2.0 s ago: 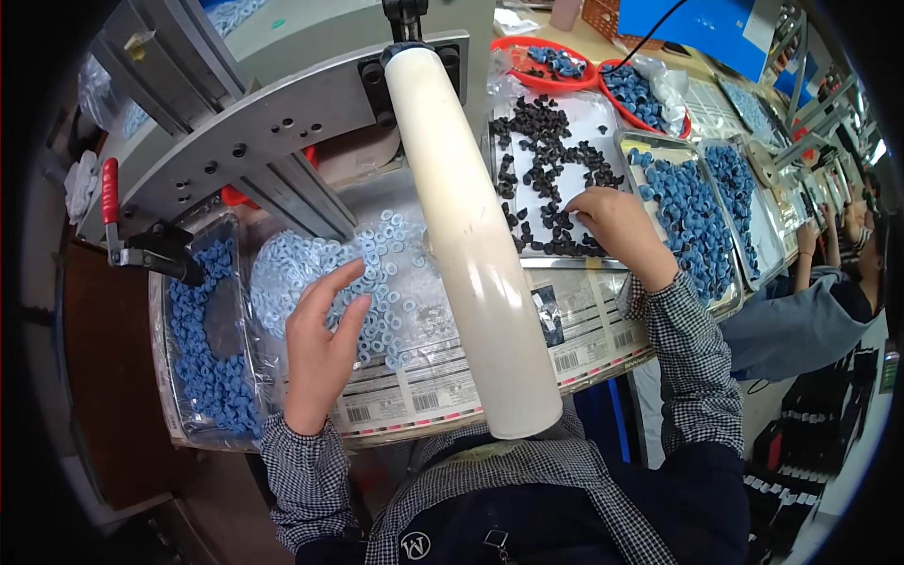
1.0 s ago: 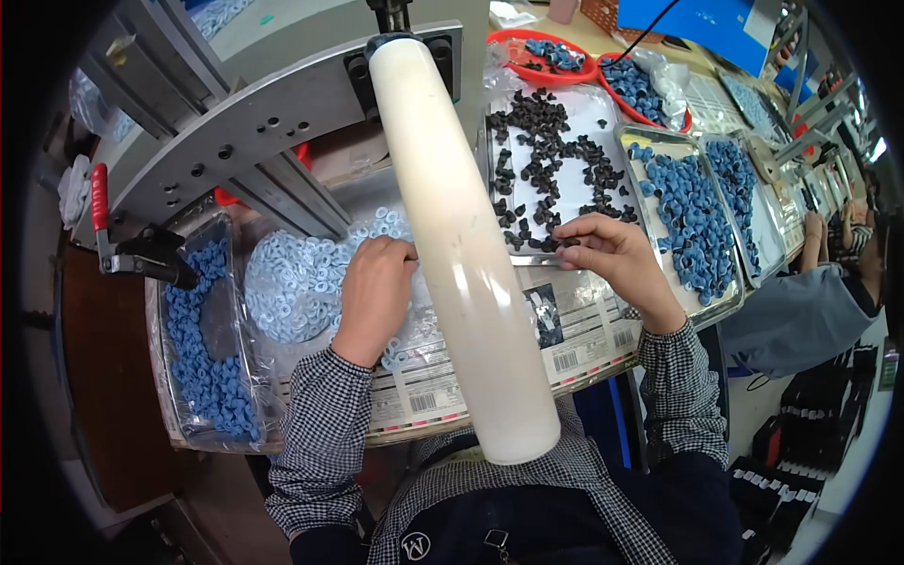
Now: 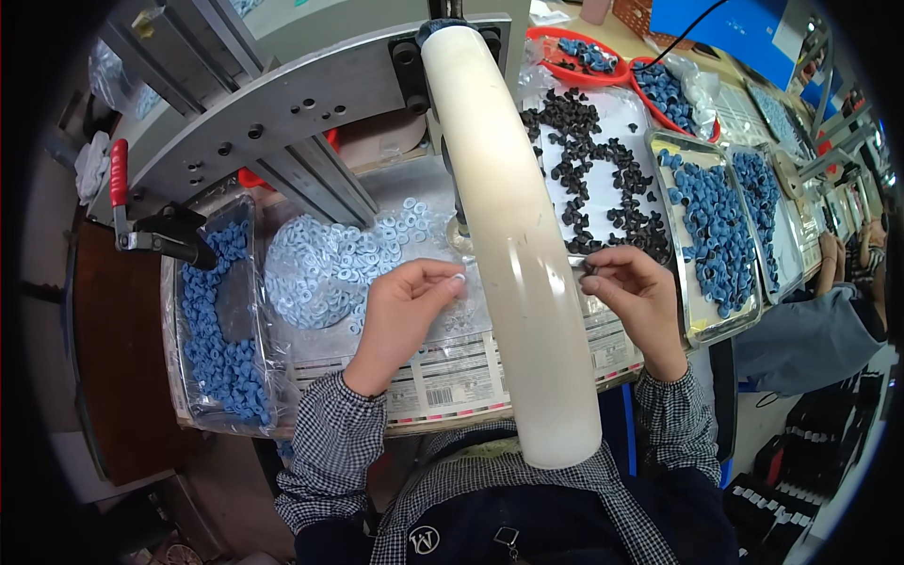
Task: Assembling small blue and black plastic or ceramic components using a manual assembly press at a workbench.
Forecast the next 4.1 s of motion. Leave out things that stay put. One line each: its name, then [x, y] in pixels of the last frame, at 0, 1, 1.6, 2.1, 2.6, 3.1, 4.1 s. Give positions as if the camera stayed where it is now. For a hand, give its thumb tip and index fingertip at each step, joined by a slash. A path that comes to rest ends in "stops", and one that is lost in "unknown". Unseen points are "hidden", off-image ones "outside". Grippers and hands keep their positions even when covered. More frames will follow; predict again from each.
small black insert: [586, 268] [505, 328] [503, 325] [559, 292] [572, 291] [553, 306] [508, 340]
pale blue ring washer: [460, 277] [499, 328] [493, 328] [553, 294] [566, 293] [547, 307] [500, 340]
small blue cap: hidden hidden hidden hidden [266, 317] [417, 350] [482, 338]
left hand: [454, 282]/[458, 275] [489, 333]/[491, 319] [466, 340]/[471, 324] [213, 297]/[212, 285] [277, 327]/[263, 304] [425, 369]/[420, 334] [482, 350]/[478, 312]
right hand: [586, 280]/[586, 260] [512, 333]/[503, 314] [503, 343]/[496, 316] [561, 304]/[559, 282] [572, 300]/[571, 282] [564, 326]/[563, 304] [511, 354]/[509, 326]

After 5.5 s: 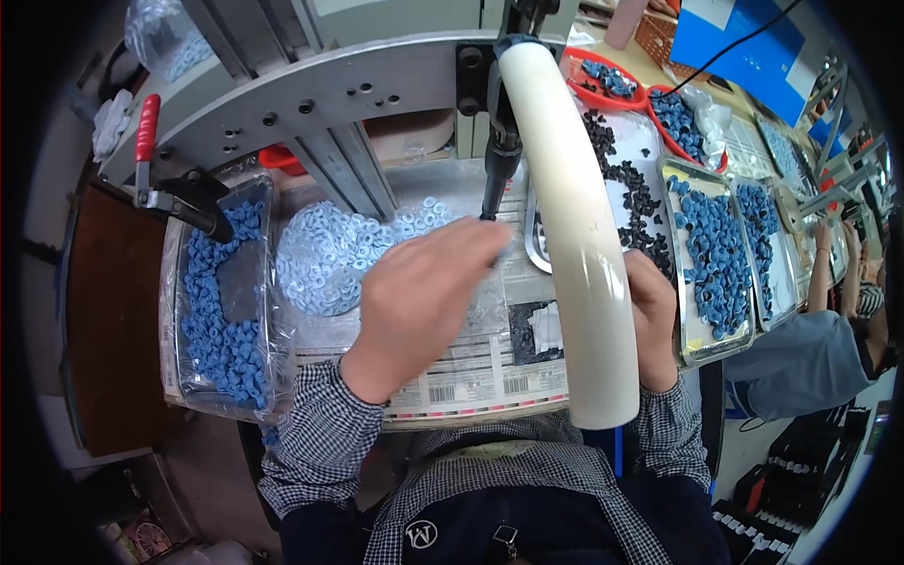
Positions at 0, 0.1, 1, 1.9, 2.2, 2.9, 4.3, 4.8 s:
press lever with long white handle: [579, 229] [568, 219] outside outside outside [542, 212] [646, 200] [646, 200]
blue and black assembled component: [486, 236] [486, 236] [719, 232] hidden hidden hidden hidden hidden
small blue cap: [501, 254] [486, 253] [347, 247] [490, 236] [485, 230] hidden hidden [490, 235]
small black insert: hidden hidden hidden hidden hidden hidden [609, 245] [515, 325]
pale blue ring washer: hidden hidden hidden hidden hidden hidden [452, 287] [505, 324]
left hand: [481, 273]/[497, 240] [574, 309]/[620, 284] [328, 257]/[320, 214] [485, 247]/[490, 223] [486, 249]/[473, 207] [465, 261]/[456, 200] [447, 294]/[449, 282] [497, 327]/[507, 310]
right hand: [588, 285]/[587, 264] [575, 256]/[569, 242] [706, 235]/[712, 226] [610, 232]/[613, 204] outside [568, 441]/[575, 318] [610, 259]/[605, 235] [516, 335]/[515, 311]

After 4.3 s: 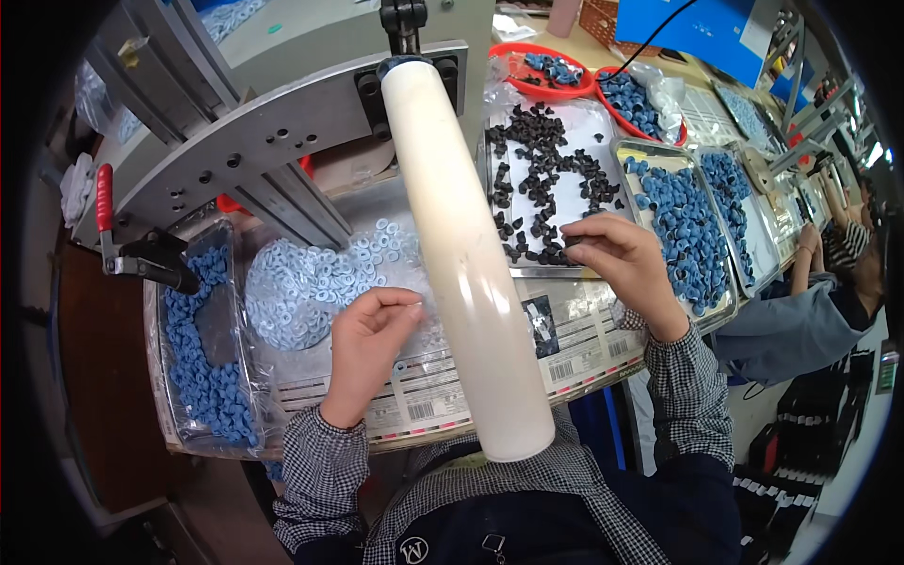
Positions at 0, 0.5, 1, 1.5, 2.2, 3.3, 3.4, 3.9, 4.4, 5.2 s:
small black insert: [569, 242] [483, 333] [476, 330] [473, 326] [481, 341] [530, 312] [535, 310] [530, 327] [514, 333] [471, 352]
pale blue ring washer: [420, 304] [475, 333] [472, 331] [468, 330] [475, 343] [524, 314] [529, 312] [525, 328] [508, 334] [469, 352]
small blue cap: hidden hidden hidden hidden hidden [261, 338] [294, 343] [411, 351] [453, 348] [462, 353]
left hand: [415, 311]/[416, 298] [466, 337]/[475, 319] [467, 334]/[479, 318] [463, 341]/[472, 323] [463, 349]/[468, 337] [273, 353]/[257, 314] [303, 360]/[286, 319] [405, 356]/[410, 330] [452, 363]/[446, 337] [463, 371]/[453, 340]
right hand: [572, 255]/[564, 232] [487, 342]/[481, 320] [493, 342]/[486, 323] [488, 338]/[478, 323] [477, 355]/[469, 330] [531, 326]/[529, 301] [536, 321]/[536, 301] [536, 336]/[533, 318] [518, 346]/[518, 321] [479, 366]/[471, 337]

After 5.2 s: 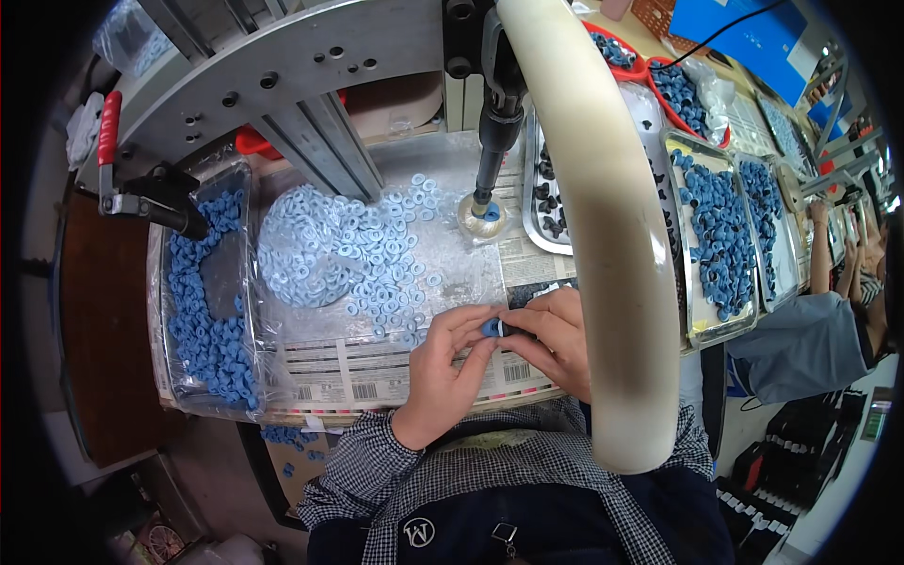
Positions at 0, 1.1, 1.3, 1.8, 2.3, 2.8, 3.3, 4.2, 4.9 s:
press lever with long white handle: [610, 219] outside hidden hidden hidden hidden [547, 201] [554, 219] [554, 219]
small black insert: [506, 328] hidden hidden [423, 231] hidden hidden hidden hidden hidden
small blue cap: [490, 328] [822, 95] [647, 144] [443, 231] [488, 211] [485, 207] [487, 209] stops
small black insert: hidden hidden hidden hidden hidden hidden hidden [582, 203] [607, 228]
right hand: [512, 344]/[508, 312] [538, 220]/[539, 196] [461, 220]/[465, 203] [729, 228]/[734, 220] [656, 182]/[666, 160] unknown

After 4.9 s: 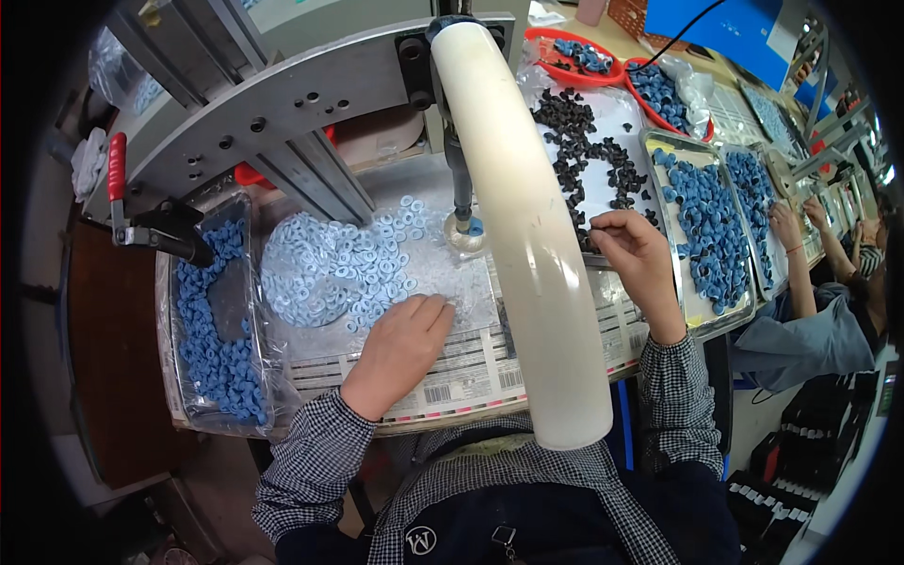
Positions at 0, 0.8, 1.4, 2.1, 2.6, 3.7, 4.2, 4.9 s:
small black insert: [590, 233] [544, 286] [499, 335] [491, 329] [492, 330] [540, 308] [561, 295] [548, 314]
pale blue ring washer: hidden [475, 327] [491, 336] [485, 331] [486, 331] [533, 310] [555, 295] [541, 315]
left hand: [436, 335]/[445, 310] [462, 324]/[473, 311] [485, 344]/[491, 324] [480, 333]/[482, 317] [477, 329]/[483, 321] [215, 268]/[212, 267] [217, 266]/[214, 257] [338, 349]/[349, 320]
right hand: [595, 240]/[590, 222] [527, 329]/[526, 303] [503, 345]/[499, 322] [497, 342]/[490, 322] [497, 344]/[485, 316] [548, 321]/[541, 297] [563, 310]/[561, 285] [553, 324]/[553, 308]

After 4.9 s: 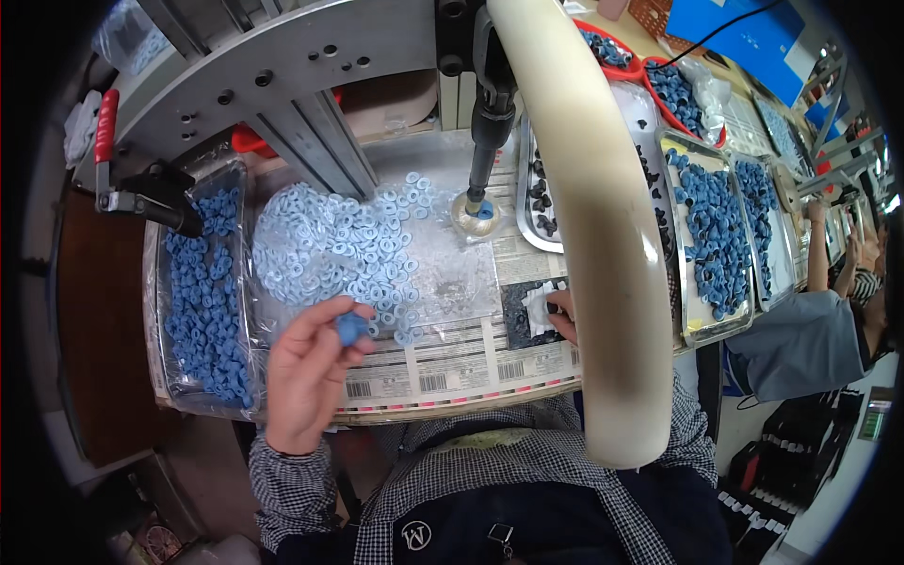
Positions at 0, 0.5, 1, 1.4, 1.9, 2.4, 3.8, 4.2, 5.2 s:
small black insert: [552, 307] [515, 327] [498, 327] [496, 329] [491, 330] [425, 246] hidden hidden hidden
pale blue ring washer: [545, 307] [507, 327] [490, 327] [487, 329] hidden hidden hidden hidden hidden
small blue cap: [350, 328] [478, 325] [483, 330] [480, 329] [484, 330] [430, 241] [474, 207] [478, 208] hidden
left hand: [332, 332]/[345, 302] [477, 335]/[472, 301] [486, 340]/[474, 299] [485, 343]/[477, 302] [475, 340]/[480, 306] [418, 252]/[425, 225] [470, 217]/[468, 193] [477, 227]/[470, 188] [416, 240]/[405, 196]
right hand: [557, 317]/[558, 301] [513, 344]/[510, 311] [502, 346]/[496, 310] [502, 345]/[496, 309] [496, 342]/[494, 312] [584, 263]/[589, 233] [686, 185]/[704, 151] outside [627, 148]/[625, 140]

